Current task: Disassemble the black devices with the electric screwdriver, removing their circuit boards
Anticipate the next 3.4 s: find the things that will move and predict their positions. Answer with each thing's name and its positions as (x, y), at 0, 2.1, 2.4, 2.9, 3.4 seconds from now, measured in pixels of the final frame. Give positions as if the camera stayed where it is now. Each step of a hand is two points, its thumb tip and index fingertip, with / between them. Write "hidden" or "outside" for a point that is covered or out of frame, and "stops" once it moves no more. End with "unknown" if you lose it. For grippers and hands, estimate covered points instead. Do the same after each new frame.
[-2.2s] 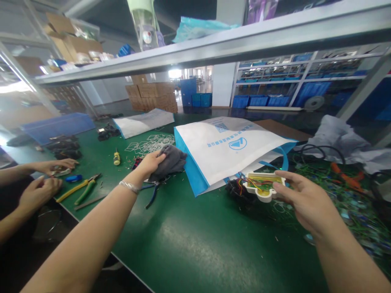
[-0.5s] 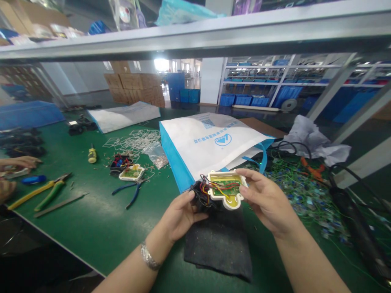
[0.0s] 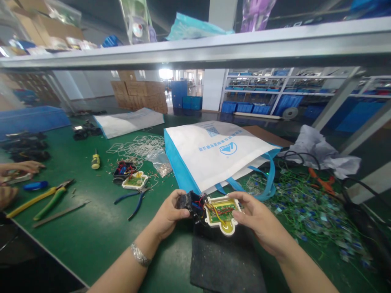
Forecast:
black device with white circuit board cover: (209, 210) (202, 221) stops
black electric screwdriver: (370, 234) (342, 218) (298, 191) (290, 196) (283, 194)
left hand: (191, 212)/(187, 195) (228, 241)/(230, 235) (228, 242)/(232, 235) (228, 240)/(229, 239) (227, 241)/(228, 242)
right hand: (232, 209)/(229, 197) (323, 191)/(336, 186) (266, 191)/(284, 163) (255, 196)/(267, 176) (248, 198)/(259, 178)

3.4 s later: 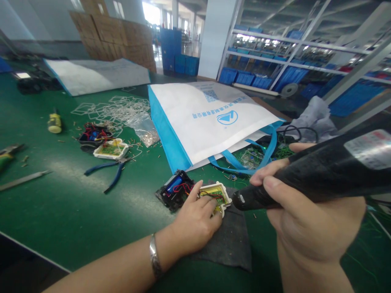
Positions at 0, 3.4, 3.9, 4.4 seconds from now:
black device with white circuit board cover: (192, 194) (143, 167) stops
white and blue tote bag: (211, 122) (223, 118) (228, 105) (214, 106)
left hand: (220, 215)/(220, 215) (210, 131)/(220, 111) (207, 122)/(214, 108) (181, 168)/(187, 165)

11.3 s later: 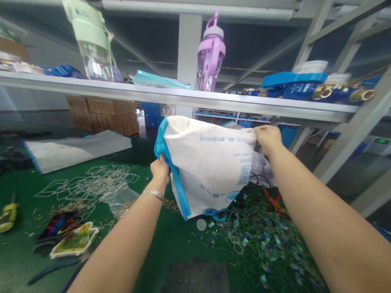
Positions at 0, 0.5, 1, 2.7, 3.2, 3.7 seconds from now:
white and blue tote bag: (208, 167) (197, 166) (191, 162) (172, 176) stops
black device with white circuit board cover: hidden hidden hidden hidden (189, 194) (196, 238)
left hand: (162, 154)/(167, 161) (164, 151)/(166, 155) (196, 188)/(191, 171) (190, 197)/(193, 194) (192, 200)/(193, 198) (192, 239)/(185, 228)

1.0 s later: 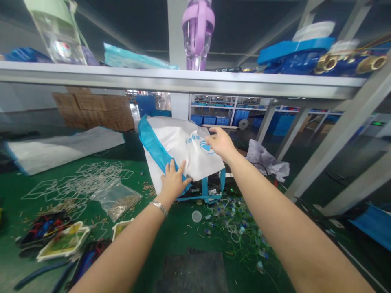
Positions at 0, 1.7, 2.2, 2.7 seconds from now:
white and blue tote bag: (181, 152) (162, 168) stops
black device with white circuit board cover: hidden hidden (184, 187) (190, 231)
left hand: (191, 179)/(185, 162) (186, 189)/(188, 186) (187, 192)/(189, 190) (185, 232)/(178, 221)

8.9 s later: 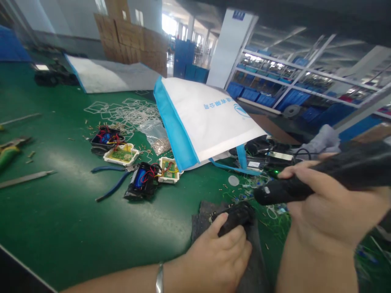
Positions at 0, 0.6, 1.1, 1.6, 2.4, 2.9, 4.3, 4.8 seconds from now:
black device with white circuit board cover: (233, 220) (232, 214) (237, 223) (228, 222) (234, 210) (225, 208) (227, 228) (229, 220)
left hand: (244, 264)/(252, 246) (253, 260)/(249, 204) (234, 244)/(232, 186) (222, 239)/(220, 189) (221, 228)/(214, 181) (246, 222)/(256, 190) (221, 227)/(226, 202) (246, 273)/(247, 258)

